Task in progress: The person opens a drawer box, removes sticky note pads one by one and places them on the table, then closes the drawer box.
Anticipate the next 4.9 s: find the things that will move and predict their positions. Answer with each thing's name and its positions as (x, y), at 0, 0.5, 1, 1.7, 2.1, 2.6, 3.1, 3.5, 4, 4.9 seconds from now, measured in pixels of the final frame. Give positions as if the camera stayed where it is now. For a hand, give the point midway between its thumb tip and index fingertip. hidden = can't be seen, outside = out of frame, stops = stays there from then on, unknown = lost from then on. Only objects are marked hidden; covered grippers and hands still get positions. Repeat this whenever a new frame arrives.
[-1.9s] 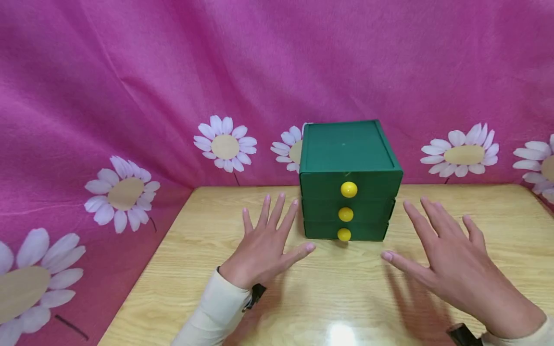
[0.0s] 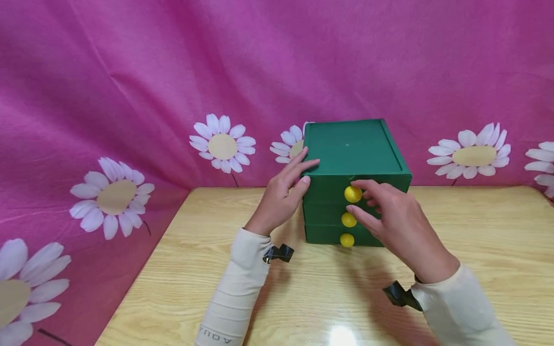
green drawer with yellow knob: (356, 186) (356, 186) (358, 186) (357, 188) (357, 190) (357, 194) (357, 197) (358, 200) (358, 204) (360, 212)
right hand: (350, 198) (348, 197) (349, 196) (349, 199) (348, 203) (350, 207) (350, 209) (350, 212) (352, 216) (354, 225)

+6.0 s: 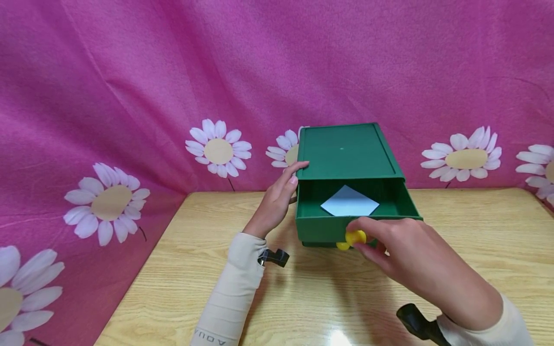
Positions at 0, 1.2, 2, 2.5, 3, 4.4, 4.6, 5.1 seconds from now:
green drawer with yellow knob: (357, 228) (358, 240) (359, 245) (359, 249) (359, 251) stops
right hand: (352, 243) (356, 259) (357, 266) (357, 270) (356, 273) (370, 233) (372, 223) (359, 220)

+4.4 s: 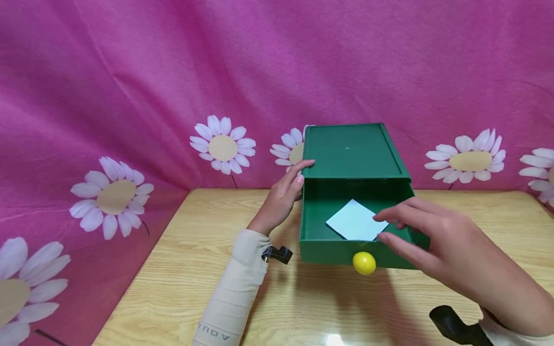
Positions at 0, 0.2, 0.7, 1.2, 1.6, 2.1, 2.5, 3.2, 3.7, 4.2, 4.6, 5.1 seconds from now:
light blue sticky note pad: (357, 222) (357, 222) (357, 222) (357, 222) (352, 223) (351, 220) (351, 218) (351, 215) (354, 209) (365, 205) (384, 200) (410, 201)
right hand: (378, 232) (379, 223) (365, 219) (356, 222) (353, 223) (353, 220) (353, 218) (356, 218) (361, 213) (372, 210) (391, 209) (414, 211)

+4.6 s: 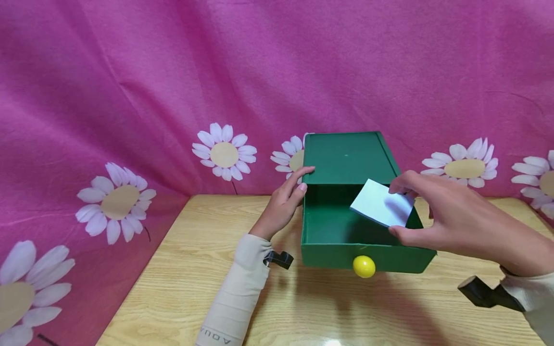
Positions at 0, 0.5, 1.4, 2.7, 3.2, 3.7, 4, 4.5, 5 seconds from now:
light blue sticky note pad: (383, 204) (406, 205) (447, 211) (475, 223) (481, 230) (473, 239) (477, 241) (479, 246) (478, 250)
right hand: (389, 213) (412, 215) (449, 222) (473, 232) (478, 238) (470, 245) (472, 247) (477, 246) (479, 252)

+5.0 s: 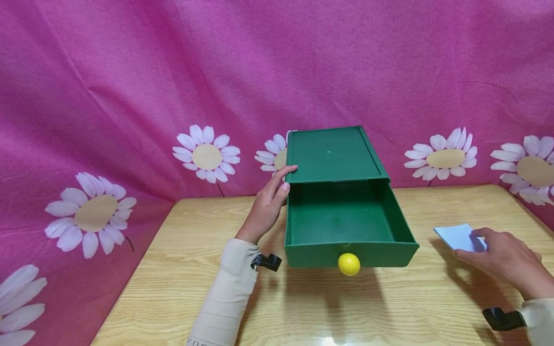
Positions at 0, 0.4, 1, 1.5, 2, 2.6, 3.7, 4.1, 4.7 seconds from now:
light blue sticky note pad: (461, 239) (461, 242) (461, 247) (460, 249) stops
right hand: (461, 240) (461, 245) (460, 247) (456, 251) (455, 252) (456, 252) (435, 229) (429, 219) (416, 198)

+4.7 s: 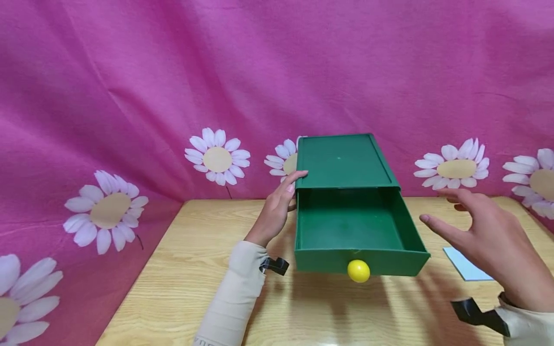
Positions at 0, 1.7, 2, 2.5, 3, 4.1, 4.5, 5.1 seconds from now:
green drawer with yellow knob: (360, 260) (360, 260) (360, 260) (360, 260) (360, 259) (356, 246) (354, 240) (354, 232)

